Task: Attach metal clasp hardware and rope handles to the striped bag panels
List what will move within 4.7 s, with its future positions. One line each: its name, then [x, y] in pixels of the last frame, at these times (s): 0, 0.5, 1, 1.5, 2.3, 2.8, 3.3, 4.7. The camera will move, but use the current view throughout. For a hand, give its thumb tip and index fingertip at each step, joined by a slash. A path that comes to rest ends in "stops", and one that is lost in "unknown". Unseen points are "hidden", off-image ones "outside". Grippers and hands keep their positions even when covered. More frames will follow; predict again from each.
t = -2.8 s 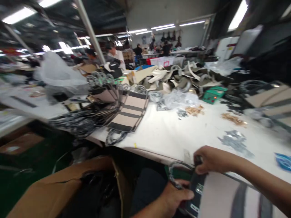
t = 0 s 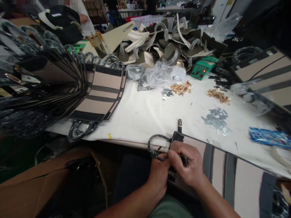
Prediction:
striped bag panel with rope handles: [218, 173] [220, 174] [221, 175] [222, 177] [223, 177] [229, 197] hidden [148, 183]
hand tool with wrapped handle: [183, 159] [160, 156] [184, 156] [196, 162] [220, 169] hidden outside [200, 210]
left hand: [178, 156]/[175, 159] [163, 149]/[159, 155] unknown
right hand: [173, 150]/[177, 162] [151, 153]/[163, 161] [174, 149]/[181, 160] [188, 154]/[190, 169] [209, 159]/[206, 162] unknown

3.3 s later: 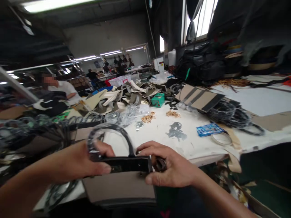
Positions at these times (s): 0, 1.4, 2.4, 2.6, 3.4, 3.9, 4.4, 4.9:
striped bag panel with rope handles: [121, 191] [111, 196] outside [123, 213] [125, 197] [124, 205] [123, 209] [124, 209]
hand tool with wrapped handle: [159, 164] [153, 204] [166, 200] [165, 196] [165, 194] [164, 204] [168, 177] [162, 180]
right hand: [144, 186]/[137, 161] outside/[136, 213] [161, 195]/[154, 188] [157, 193]/[155, 186] [153, 174]/[155, 179] [155, 174]/[157, 185] [161, 173]/[159, 168] [157, 174]/[155, 167]

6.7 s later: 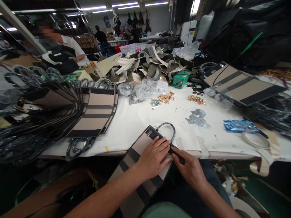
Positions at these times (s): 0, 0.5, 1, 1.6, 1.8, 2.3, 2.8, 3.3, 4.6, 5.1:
striped bag panel with rope handles: [141, 177] [143, 175] [142, 181] [140, 183] [141, 182] [141, 183] [141, 180] [141, 173] stops
left hand: [171, 160]/[173, 148] [147, 139]/[143, 126] [141, 151]/[142, 144] [138, 157]/[135, 157] [137, 158]/[135, 160] [134, 159]/[135, 158] [170, 165]/[171, 148] stops

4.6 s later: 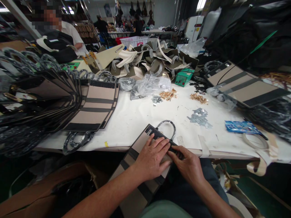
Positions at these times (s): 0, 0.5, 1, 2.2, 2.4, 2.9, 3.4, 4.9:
striped bag panel with rope handles: [142, 170] [143, 169] [144, 173] [171, 192] [165, 180] [165, 166] [164, 167] [169, 153]
hand tool with wrapped handle: [180, 156] [181, 156] [185, 180] [192, 158] [179, 150] [175, 140] [173, 135] hidden
left hand: [172, 162]/[172, 146] [170, 162]/[173, 146] [167, 154]/[168, 141] [153, 163]/[156, 148] [155, 161]/[155, 149] [155, 148]/[157, 141] [158, 148]/[162, 140] [156, 145]/[162, 137]
right hand: [170, 152]/[171, 149] [172, 154]/[173, 150] [174, 159]/[174, 158] [177, 165]/[172, 152] [170, 156]/[167, 147] [169, 143]/[166, 140] [168, 139]/[166, 137] [202, 118]/[200, 117]

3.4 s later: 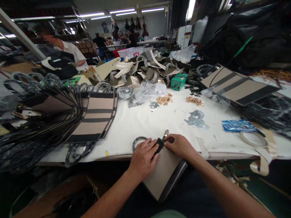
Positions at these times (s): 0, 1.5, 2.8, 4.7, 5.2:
striped bag panel with rope handles: [164, 173] [167, 158] [162, 175] hidden hidden
small metal backing plate: hidden [195, 117] [159, 148] hidden hidden
right hand: [166, 144]/[164, 142] [198, 120]/[196, 120] [162, 148]/[161, 149] unknown

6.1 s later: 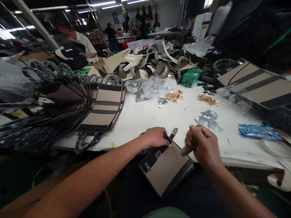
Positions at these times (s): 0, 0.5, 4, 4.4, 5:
hand tool with wrapped handle: [190, 148] [180, 142] hidden hidden [175, 138]
left hand: [171, 146]/[167, 138] [169, 145]/[167, 138] [163, 151]/[159, 146] [167, 144]/[161, 143] [167, 143]/[162, 142]

